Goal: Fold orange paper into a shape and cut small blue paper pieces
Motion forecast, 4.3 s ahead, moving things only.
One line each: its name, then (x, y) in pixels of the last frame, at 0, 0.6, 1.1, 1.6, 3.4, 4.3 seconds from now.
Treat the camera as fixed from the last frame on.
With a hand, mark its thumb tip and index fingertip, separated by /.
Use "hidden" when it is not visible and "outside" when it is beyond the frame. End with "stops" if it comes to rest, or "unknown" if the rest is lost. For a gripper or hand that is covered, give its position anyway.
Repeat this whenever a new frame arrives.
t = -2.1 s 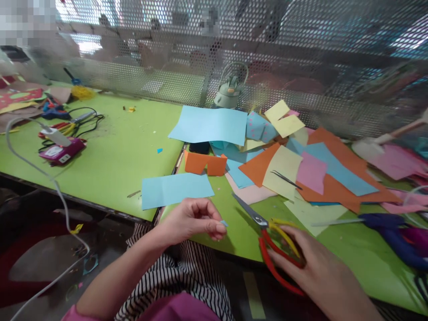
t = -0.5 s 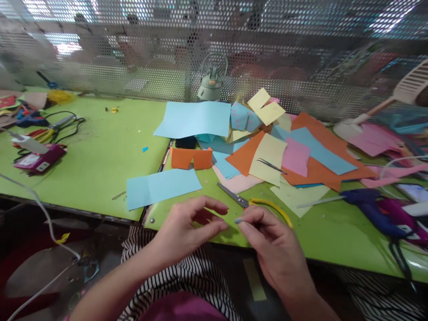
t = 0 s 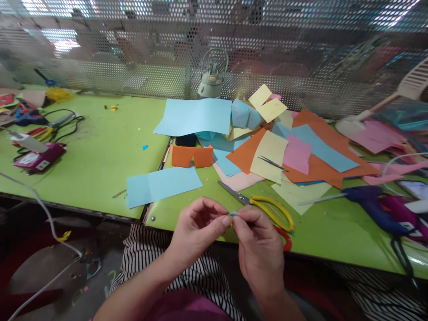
scissors with red and yellow handles: (257, 206) (257, 206) (257, 206) (257, 206) (258, 239) hidden
small blue paper piece: (233, 215) (228, 219) (232, 223) (223, 213) (221, 203) (223, 199)
left hand: (235, 216)/(223, 213) (221, 220)/(219, 221) (224, 224)/(223, 213) (217, 215)/(218, 215) (226, 202)/(218, 210) (225, 197)/(221, 203)
right hand: (233, 214)/(234, 220) (233, 225)/(230, 220) (234, 220)/(234, 227) (229, 214)/(229, 208) (244, 255)/(255, 226) unknown

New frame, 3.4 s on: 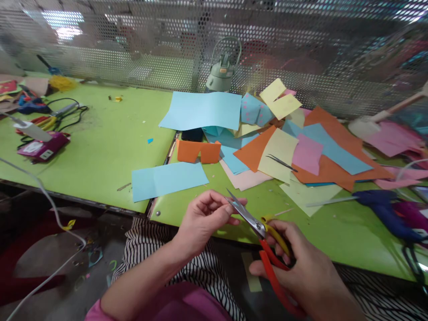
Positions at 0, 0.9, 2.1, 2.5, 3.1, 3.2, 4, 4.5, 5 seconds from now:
scissors with red and yellow handles: (266, 240) hidden (272, 243) (278, 242) (272, 244) (272, 244) (271, 243) (272, 242) hidden

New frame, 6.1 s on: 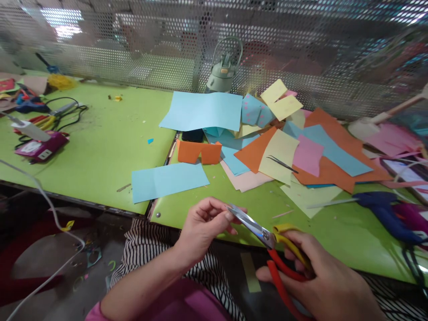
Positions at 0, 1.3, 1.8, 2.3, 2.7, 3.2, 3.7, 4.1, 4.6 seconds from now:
scissors with red and yellow handles: (274, 246) (274, 241) (274, 243) (281, 220) (285, 206) (297, 212) stops
small blue paper piece: (232, 211) (232, 206) (232, 208) (231, 204) (225, 194) (242, 178) (251, 177) (252, 177) (255, 176)
left hand: (235, 210)/(228, 214) (236, 203)/(227, 210) (236, 205)/(226, 211) (233, 200)/(227, 207) (227, 192)/(220, 197) (238, 179)/(238, 178) (252, 178)/(247, 177) stops
right hand: (266, 262)/(273, 236) (258, 259)/(268, 231) (257, 259)/(270, 234) unknown

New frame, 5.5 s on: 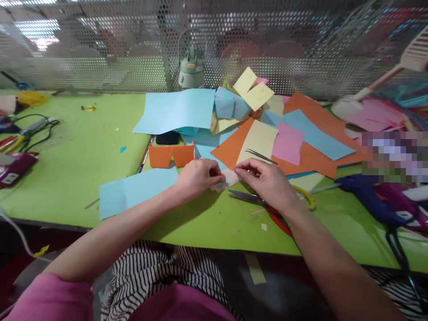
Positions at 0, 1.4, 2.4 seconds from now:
left hand: (224, 177)/(218, 180) (140, 188)/(144, 176) (158, 153)/(160, 146)
right hand: (235, 168)/(236, 172) (246, 151)/(247, 156) (325, 150)/(319, 147)

